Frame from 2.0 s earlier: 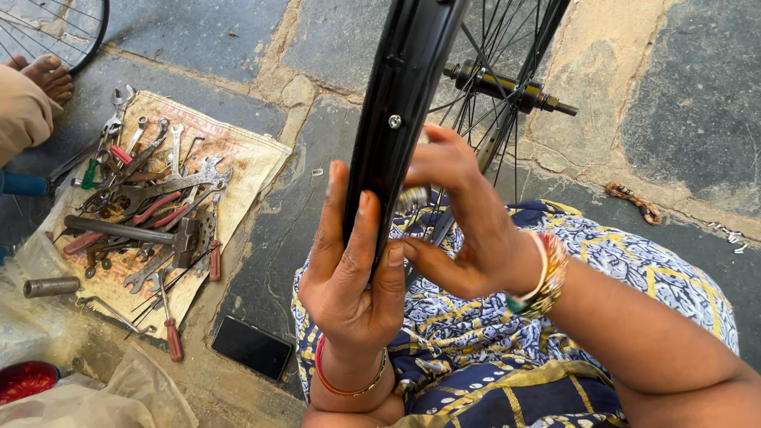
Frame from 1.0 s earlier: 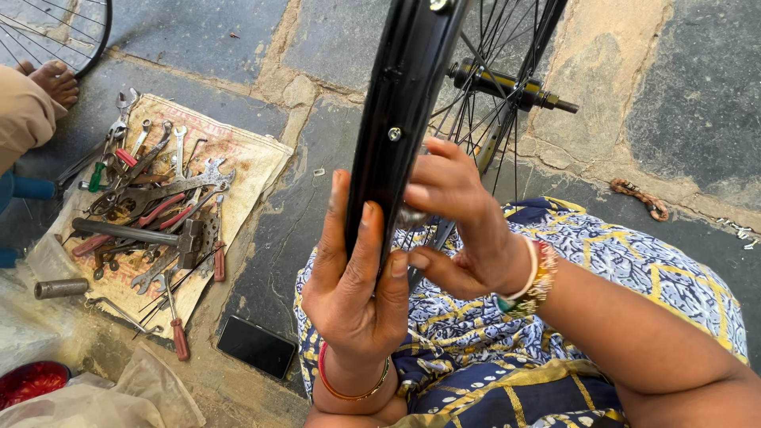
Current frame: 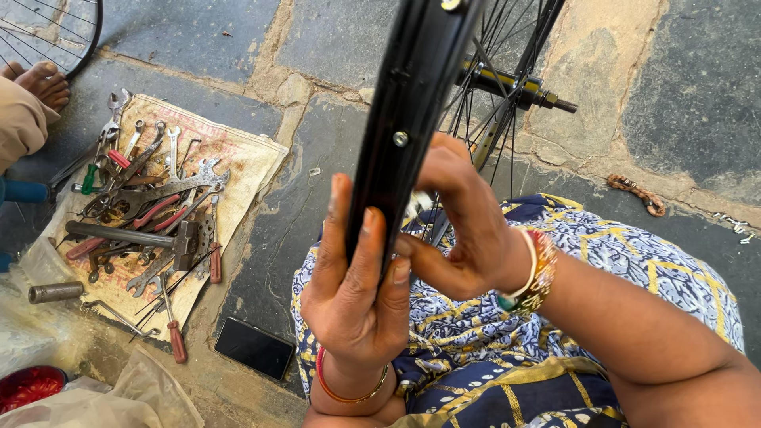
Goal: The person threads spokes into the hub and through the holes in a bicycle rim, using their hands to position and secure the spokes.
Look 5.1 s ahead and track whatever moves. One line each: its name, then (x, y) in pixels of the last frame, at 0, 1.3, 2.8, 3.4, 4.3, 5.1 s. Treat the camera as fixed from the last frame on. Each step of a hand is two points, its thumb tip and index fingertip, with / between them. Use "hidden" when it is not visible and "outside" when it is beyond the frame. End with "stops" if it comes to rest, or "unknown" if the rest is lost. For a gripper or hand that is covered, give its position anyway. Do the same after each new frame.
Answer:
black spoked bicycle wheel: (461, 101) (463, 97) (506, 102) (488, 75) (529, 93) (526, 84)
round yellow spoke key: (416, 204) hidden (545, 185) stops
left hand: (395, 254)/(372, 209) (382, 270)/(307, 220) (367, 35)/(337, 65) (421, 40)/(413, 24) (392, 34)/(391, 5) (446, 78)/(437, 74)
right hand: (396, 238)/(392, 186) (520, 174)/(534, 157) (427, 269)/(433, 240) (468, 145)/(472, 132) (492, 196)/(494, 147) (445, 155)/(456, 91)

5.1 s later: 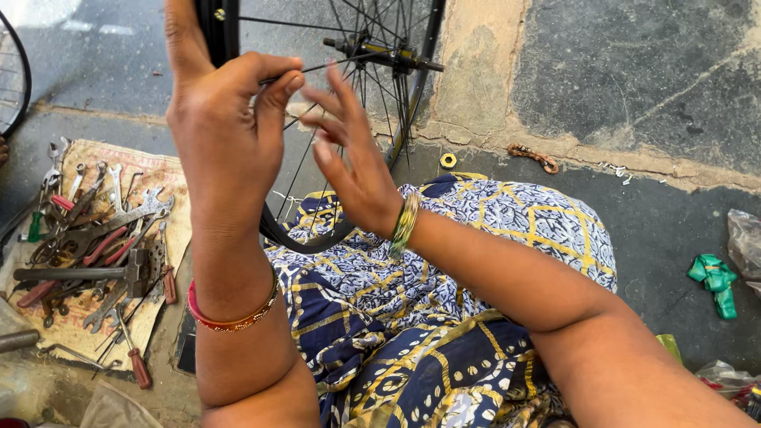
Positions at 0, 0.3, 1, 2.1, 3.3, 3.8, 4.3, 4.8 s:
black spoked bicycle wheel: (363, 69) (366, 68) (368, 73) (320, 91) (294, 113) (351, 96) (351, 91) (305, 104)
small silver spoke nipple: hidden hidden hidden hidden hidden hidden (590, 185) (579, 140)
left hand: (296, 70)/(287, 67) (311, 78)/(294, 74) (297, 66)/(281, 61) (276, 174)/(273, 143) (288, 202)/(296, 173) (290, 203)/(295, 174) (282, 207)/(285, 176) (292, 226)/(305, 191)
right hand: (326, 140)/(331, 88) (363, 127)/(372, 121) (395, 163)/(388, 146) (328, 133)/(324, 131) (668, 166)/(672, 161) (587, 190)/(590, 187) (589, 189)/(596, 190) (591, 143)/(586, 131)

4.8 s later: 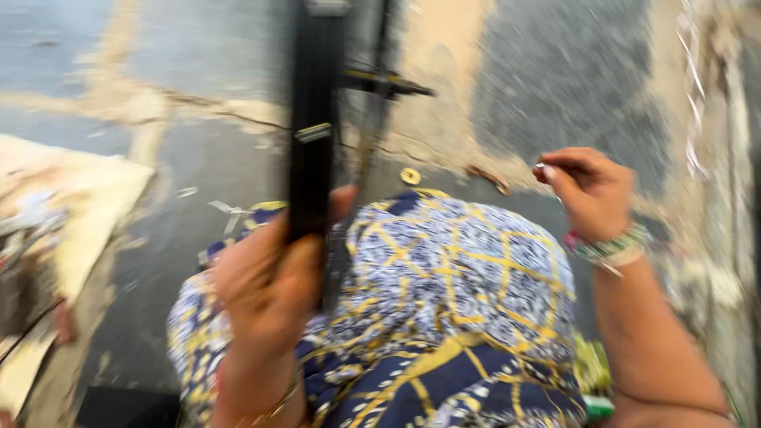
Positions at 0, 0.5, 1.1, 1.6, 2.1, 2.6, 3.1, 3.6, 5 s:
black spoked bicycle wheel: (333, 95) (341, 103) (342, 100) (355, 100) (352, 96) (357, 93) (335, 102) (296, 124) (301, 126)
small silver spoke nipple: (541, 168) hidden hidden hidden hidden hidden hidden (278, 243) (273, 253)
left hand: (301, 231)/(317, 193) (334, 216)/(342, 176) (342, 219)/(337, 226) (350, 233)/(342, 237) (353, 244)/(340, 235) (353, 245)/(338, 237) (316, 246)/(329, 230) (283, 240)/(247, 222) (258, 261)/(253, 238)
right hand: (552, 172)/(548, 160) (295, 263)/(259, 251) (300, 252)/(286, 236) (313, 262)/(321, 255) (296, 260)/(304, 234) (279, 264)/(293, 241) (298, 255)/(282, 214) (333, 217)/(307, 187) (277, 242)/(284, 234)

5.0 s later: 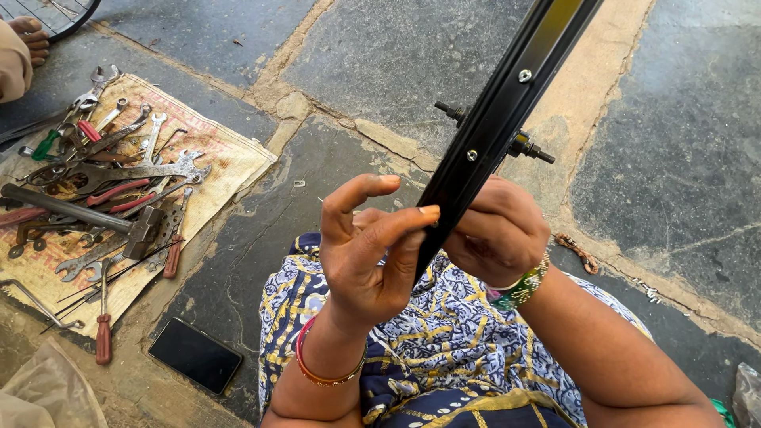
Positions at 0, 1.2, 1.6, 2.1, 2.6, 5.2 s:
black spoked bicycle wheel: (487, 133) (492, 135) (483, 134) (484, 123) (500, 115) hidden
small silver spoke nipple: (435, 222) (434, 220) (430, 198) (451, 143) (485, 133) hidden
left hand: (419, 225)/(426, 206) (420, 222)/(416, 210) (406, 214)/(386, 171) (411, 204)/(426, 184) (441, 202)/(467, 181) unknown
right hand: (425, 219)/(438, 213) (444, 219)/(433, 196) (432, 192)/(442, 189) (494, 83)/(519, 105) (530, 65)/(542, 57) (560, 273)/(567, 276)

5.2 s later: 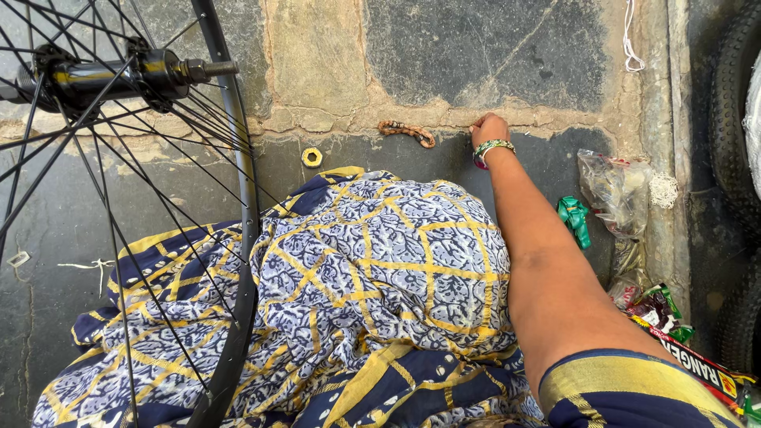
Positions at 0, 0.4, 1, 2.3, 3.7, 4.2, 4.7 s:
black spoked bicycle wheel: hidden (68, 114) outside (34, 228) (54, 179) (68, 185) (72, 179)
right hand: (470, 126)/(478, 126) (506, 103)/(508, 97) outside outside outside outside outside

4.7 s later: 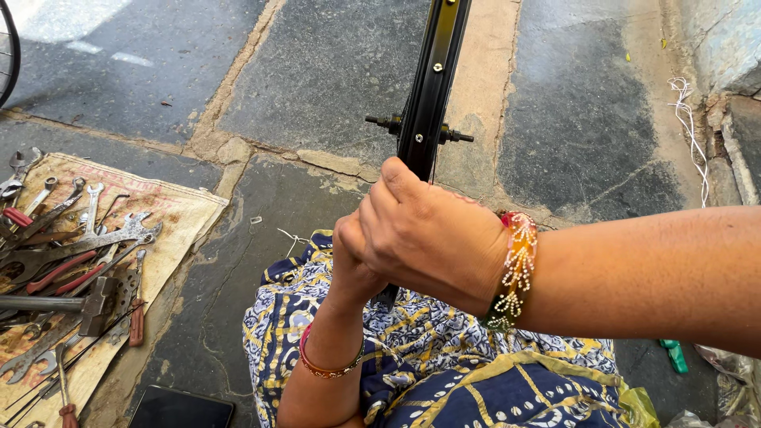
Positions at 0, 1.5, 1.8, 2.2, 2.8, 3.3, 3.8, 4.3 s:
black spoked bicycle wheel: (421, 128) (413, 131) (409, 128) (404, 132) (408, 131) (412, 126) (417, 128) (405, 132)
left hand: (404, 232)/(396, 230) (404, 222)/(408, 189) (397, 218)/(405, 189) (399, 212)/(406, 181) (402, 213)/(405, 182) (406, 214)/(407, 219) (410, 221)/(404, 219) (398, 211)/(405, 179)
right hand: (380, 238)/(392, 222) (400, 218)/(413, 193) (380, 229)/(400, 215) (423, 203)/(410, 191) (425, 196)/(407, 191) (398, 208)/(393, 199) (382, 226)/(395, 215) (464, 146)/(458, 143)

